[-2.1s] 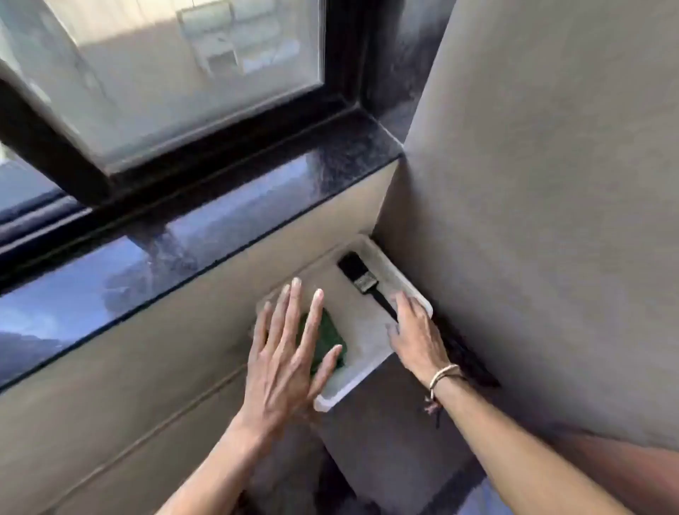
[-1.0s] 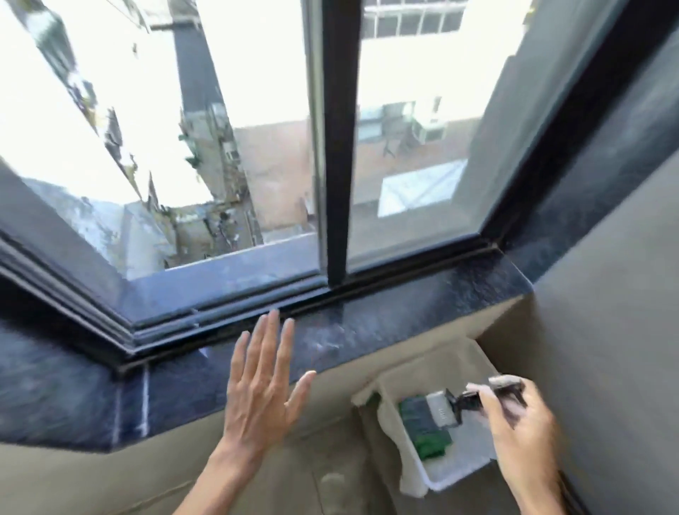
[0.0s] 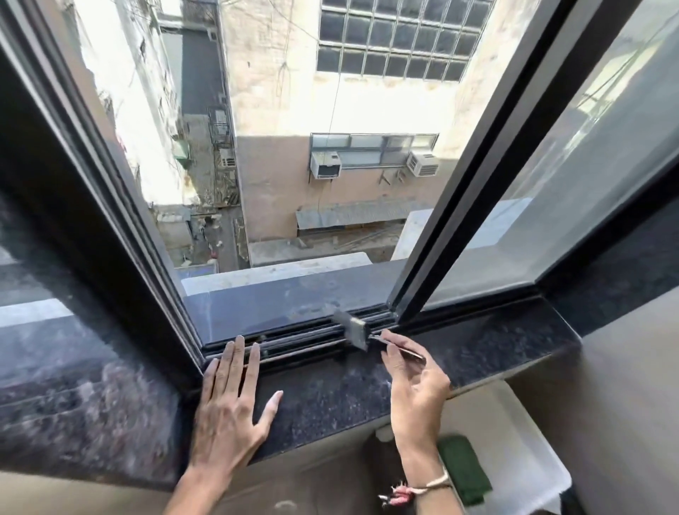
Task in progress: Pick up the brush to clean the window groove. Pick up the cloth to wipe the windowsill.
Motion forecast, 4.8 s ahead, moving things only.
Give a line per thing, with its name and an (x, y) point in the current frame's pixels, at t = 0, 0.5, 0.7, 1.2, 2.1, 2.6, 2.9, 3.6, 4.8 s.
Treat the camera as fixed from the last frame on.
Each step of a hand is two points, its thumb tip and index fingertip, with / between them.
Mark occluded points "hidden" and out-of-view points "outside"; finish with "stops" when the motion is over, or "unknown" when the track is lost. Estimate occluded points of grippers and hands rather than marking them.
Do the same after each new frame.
black-handled paintbrush: (363, 334) (353, 325) (382, 317) (351, 323) (355, 342) (481, 352) (571, 341) (559, 329) (559, 329)
green folded cloth: (464, 468) (464, 468) (464, 468) (464, 468) (464, 468) (464, 468) (464, 468) (462, 467) (392, 332)
left hand: (275, 389)/(248, 347) (274, 392)/(246, 346) (275, 391)/(246, 346) (275, 390)/(245, 345) (275, 390)/(246, 346) (343, 385)/(308, 339) (440, 368)/(409, 321) (479, 479)/(456, 439) (268, 376)/(235, 356)
right hand: (397, 345)/(395, 336) (391, 332)/(388, 326) (392, 332)/(392, 321) (367, 338)/(366, 323) (379, 366)/(377, 353) (534, 386)/(522, 381) (603, 380)/(600, 372) (475, 465)/(486, 457) (385, 337)/(397, 326)

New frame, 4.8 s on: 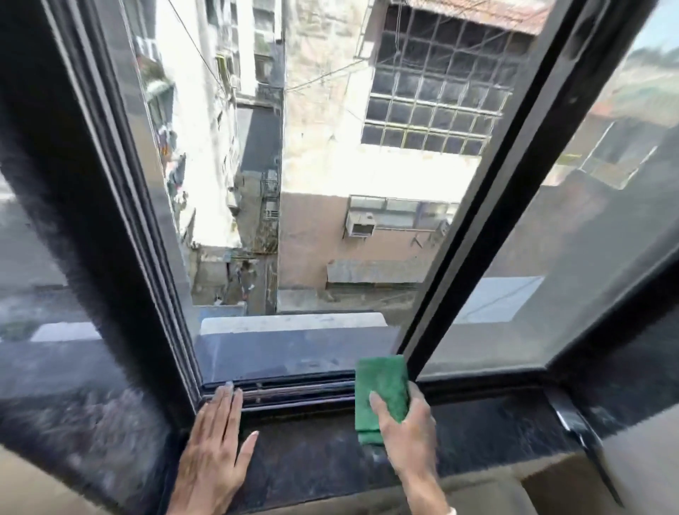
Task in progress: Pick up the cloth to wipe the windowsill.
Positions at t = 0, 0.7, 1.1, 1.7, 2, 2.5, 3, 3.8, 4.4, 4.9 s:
green folded cloth: (381, 397) (356, 381) (342, 380) (360, 380) (290, 388) (462, 418) (312, 459) (341, 434) (481, 416) (388, 456)
left hand: (253, 423)/(229, 398) (249, 421)/(233, 387) (244, 425)/(232, 387) (245, 426)/(231, 386) (241, 424)/(231, 388) (243, 424)/(230, 386) (242, 427)/(230, 390) (243, 422)/(235, 387) (244, 424)/(234, 386) (261, 437)/(256, 404)
right hand: (371, 401)/(385, 391) (325, 366)/(344, 347) (320, 378)/(328, 351) (341, 373)/(347, 360) (262, 392)/(265, 366) (457, 409)/(464, 399) (268, 472)/(274, 437) (317, 439)/(329, 415) (470, 426)/(475, 402) (380, 486)/(380, 440)

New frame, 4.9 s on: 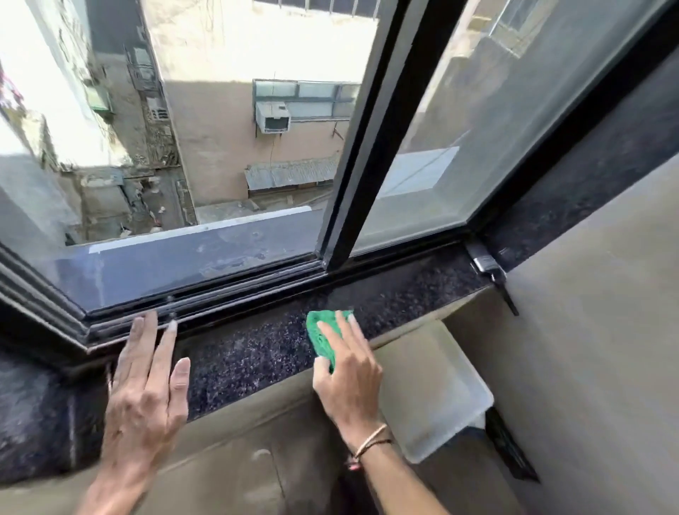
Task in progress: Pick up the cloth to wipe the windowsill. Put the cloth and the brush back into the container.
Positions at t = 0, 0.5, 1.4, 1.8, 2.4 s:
black-handled paintbrush: (488, 268) (488, 268) (488, 268) (494, 280) (437, 364)
green folded cloth: (330, 337) (425, 373) (452, 387) stops
left hand: (181, 356)/(168, 324) (413, 367)/(406, 367) (462, 327)/(460, 296) (446, 315)/(437, 277) (408, 423)/(385, 399)
right hand: (325, 364)/(320, 325) (451, 344)/(419, 343) (507, 305)/(515, 292) (506, 308)/(512, 301) (455, 385)/(454, 384)

